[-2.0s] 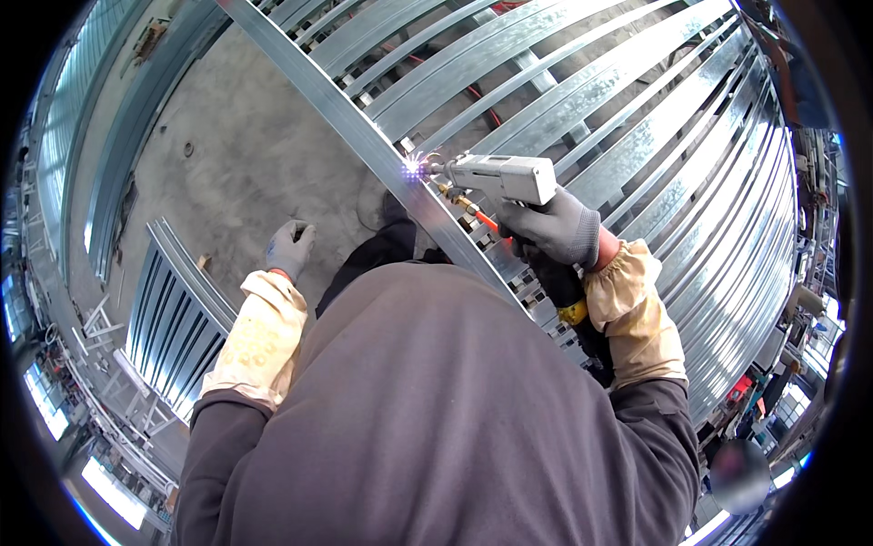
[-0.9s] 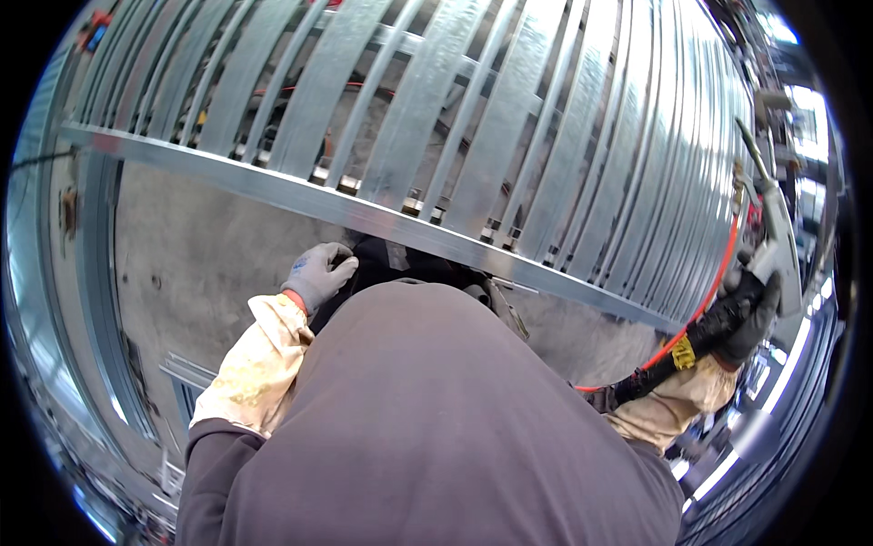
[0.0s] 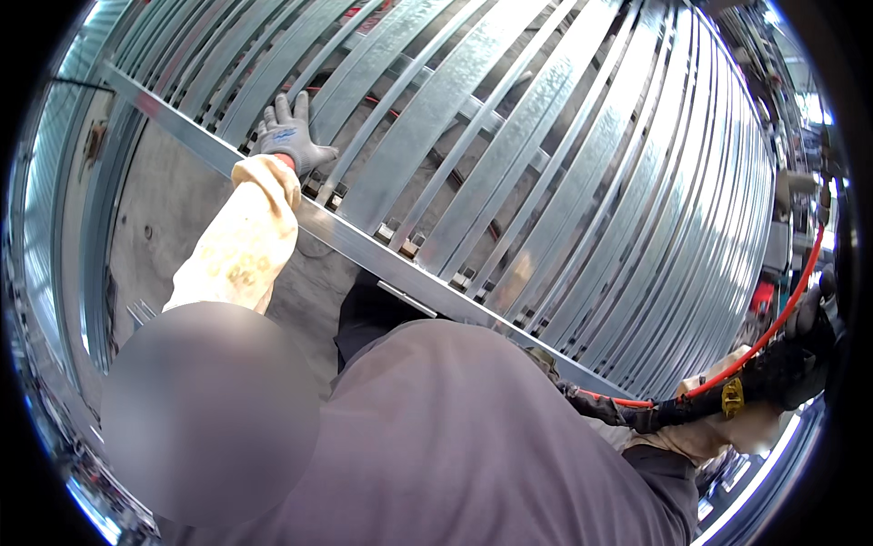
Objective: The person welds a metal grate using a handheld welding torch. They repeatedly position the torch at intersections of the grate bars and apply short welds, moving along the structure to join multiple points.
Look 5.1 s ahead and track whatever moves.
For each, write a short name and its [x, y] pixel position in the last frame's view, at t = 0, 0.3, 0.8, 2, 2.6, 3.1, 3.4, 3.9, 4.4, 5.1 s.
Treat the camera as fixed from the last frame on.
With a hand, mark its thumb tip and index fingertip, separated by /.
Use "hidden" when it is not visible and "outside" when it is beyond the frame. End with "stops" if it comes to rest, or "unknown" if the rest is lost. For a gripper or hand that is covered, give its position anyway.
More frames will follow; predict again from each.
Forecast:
silver handheld welding torch: [827, 293] [764, 123] [411, 144] [342, 119] [339, 121] [339, 123] [341, 125] [344, 126] [348, 130] [355, 135]
left hand: [328, 153]/[300, 91] [328, 154]/[311, 86] [328, 149]/[359, 96] [338, 124]/[359, 108] stops

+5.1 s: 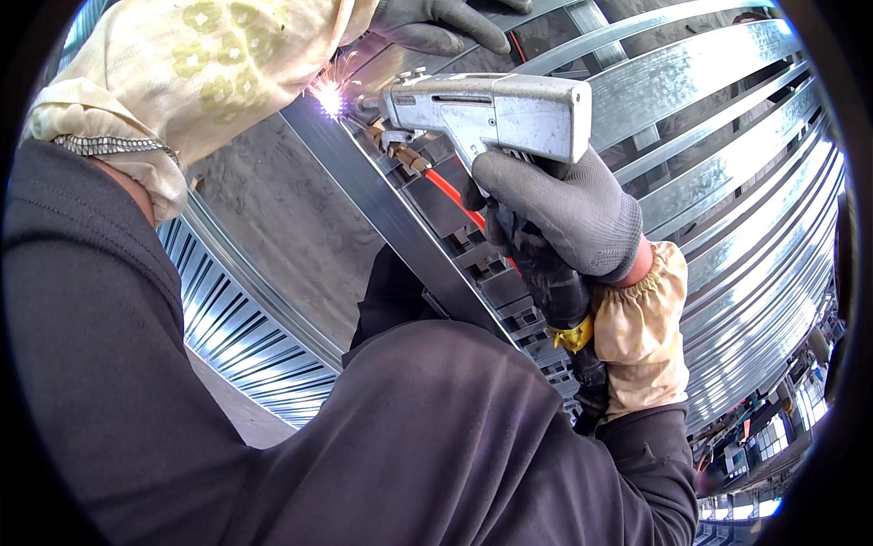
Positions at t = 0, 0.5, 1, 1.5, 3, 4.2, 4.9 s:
silver handheld welding torch: [491, 119] [498, 130] [503, 142] [510, 157] [556, 207] [669, 230] [699, 205]
left hand: [458, 46]/[498, 44] [456, 48]/[498, 46] [454, 49]/[500, 45] [452, 49]/[503, 45] [464, 127]/[535, 38] [431, 109]/[480, 10] [453, 107]/[475, 15]
right hand: [479, 167]/[468, 140] [484, 179]/[476, 156] [494, 193]/[479, 172] [503, 204]/[489, 188] [558, 263]/[537, 231] [680, 277]/[654, 245] [683, 257]/[696, 244]

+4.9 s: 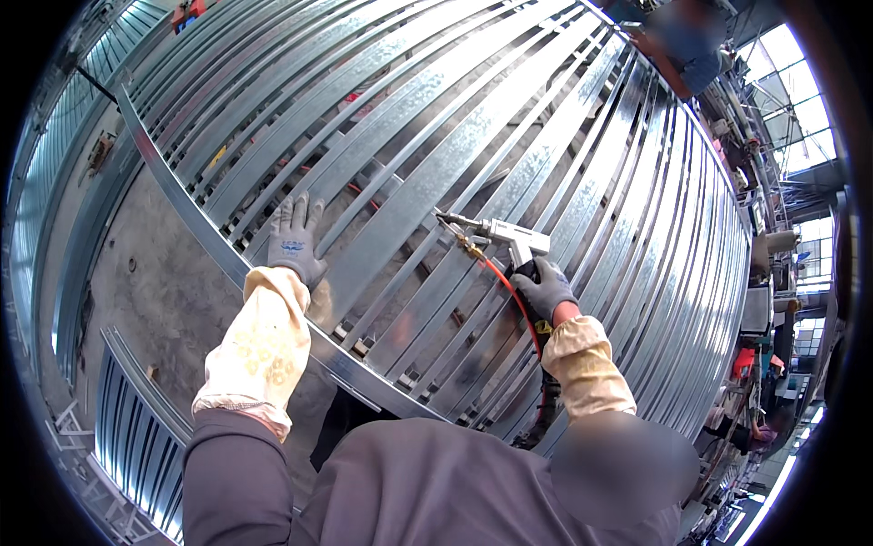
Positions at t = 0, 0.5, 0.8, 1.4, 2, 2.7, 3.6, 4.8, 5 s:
silver handheld welding torch: [517, 242] [516, 234] [516, 234] [516, 234] [516, 234] [515, 233] [749, 304] [342, 256] [338, 258]
left hand: [322, 260]/[317, 199] [320, 268]/[294, 210] [316, 264]/[290, 213] [309, 263]/[290, 216] [304, 261]/[293, 205] [293, 316]/[250, 299] [269, 278]/[264, 276] [252, 290]/[258, 302] [251, 289]/[259, 301]
right hand: [517, 280]/[532, 268] [368, 247]/[362, 193] [321, 246]/[284, 207] [316, 246]/[282, 203] [554, 275]/[567, 261] [511, 275]/[526, 263] [730, 325]/[718, 299] [361, 263]/[355, 268] [356, 266]/[351, 269]

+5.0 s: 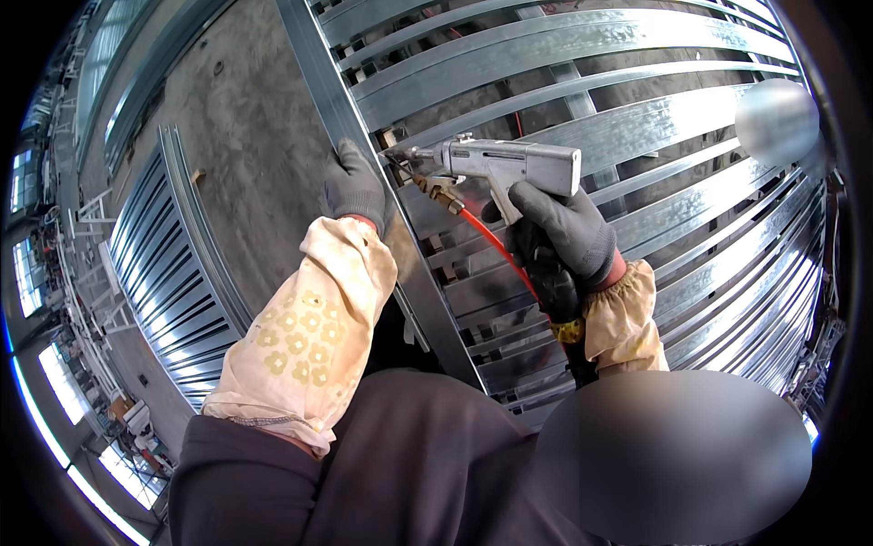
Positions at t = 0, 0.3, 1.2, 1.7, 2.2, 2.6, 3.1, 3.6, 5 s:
silver handheld welding torch: [511, 169] [511, 169] [508, 170] [509, 174] [512, 181] [519, 188] [658, 244] [676, 287] [527, 227]
left hand: [343, 138]/[345, 153] [342, 139]/[347, 154] [344, 136]/[345, 144] [344, 136]/[342, 144] [344, 133]/[346, 142] [344, 132]/[349, 145] [404, 148]/[353, 119] [478, 203]/[486, 101] [505, 189]/[549, 186]
right hand: [516, 186]/[499, 182] [513, 189]/[498, 188] [505, 192]/[495, 191] [507, 199]/[495, 194] [508, 207]/[495, 199] [523, 212]/[507, 205] [662, 276]/[641, 260] [676, 317]/[657, 297] [522, 255]/[505, 237]

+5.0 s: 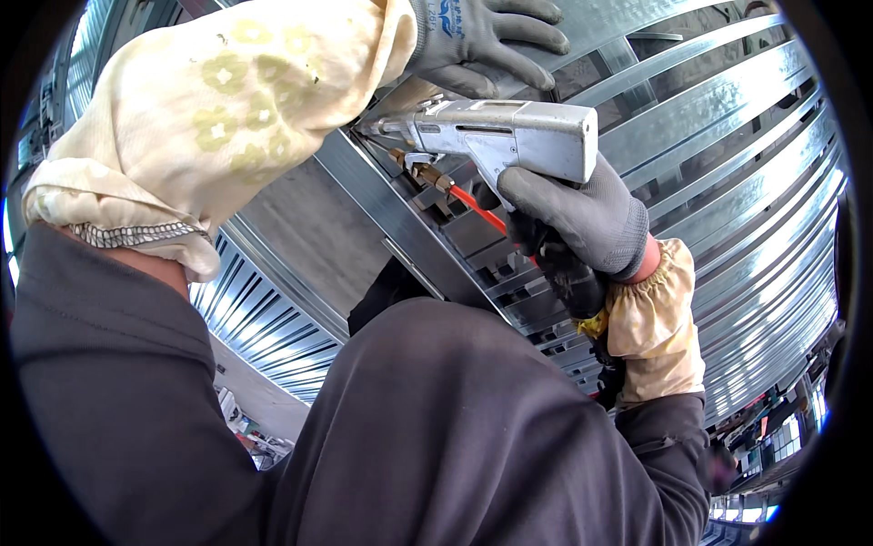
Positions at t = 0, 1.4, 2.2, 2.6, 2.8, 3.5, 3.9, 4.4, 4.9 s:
silver handheld welding torch: [505, 141] [497, 146] [502, 153] [506, 159] [508, 162] [514, 173] [517, 178] [516, 189] [524, 193]
right hand: [503, 181]/[486, 157] [490, 188]/[481, 168] [493, 193]/[484, 181] [500, 200]/[490, 180] [498, 205]/[495, 188] [505, 217]/[497, 196] [507, 222]/[498, 198] [507, 233]/[498, 205] [514, 238]/[508, 200]

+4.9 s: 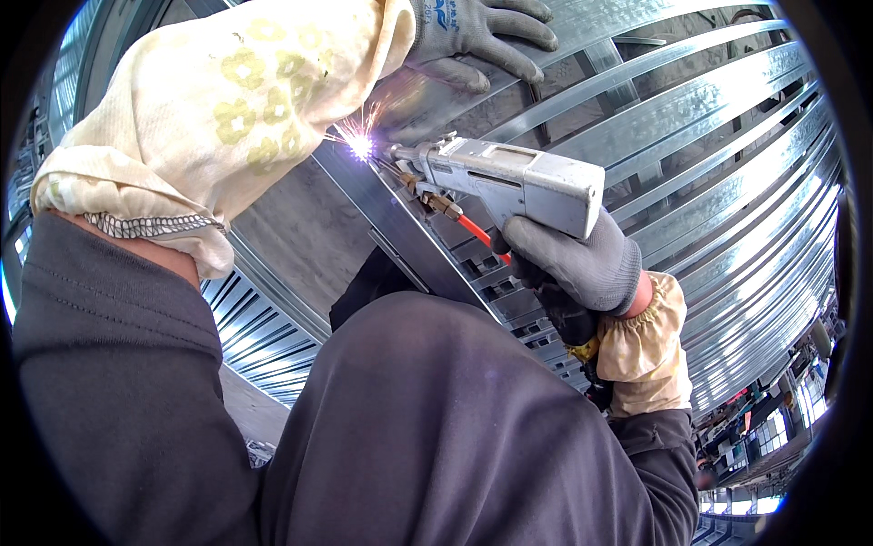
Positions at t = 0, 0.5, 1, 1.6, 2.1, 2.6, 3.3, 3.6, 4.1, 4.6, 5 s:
silver handheld welding torch: [514, 186] [519, 194] [523, 201] [528, 212] [530, 223] [526, 162] [500, 147] [501, 151] [509, 161] [516, 174] [521, 183]
right hand: [506, 228]/[497, 193] [509, 238]/[501, 209] [513, 246]/[504, 211] [520, 257]/[509, 222] [522, 265]/[512, 219] [522, 207]/[508, 170] [493, 186]/[482, 171] [497, 192]/[485, 172] [504, 201]/[489, 184] [510, 215]/[497, 186] [515, 226]/[502, 193]

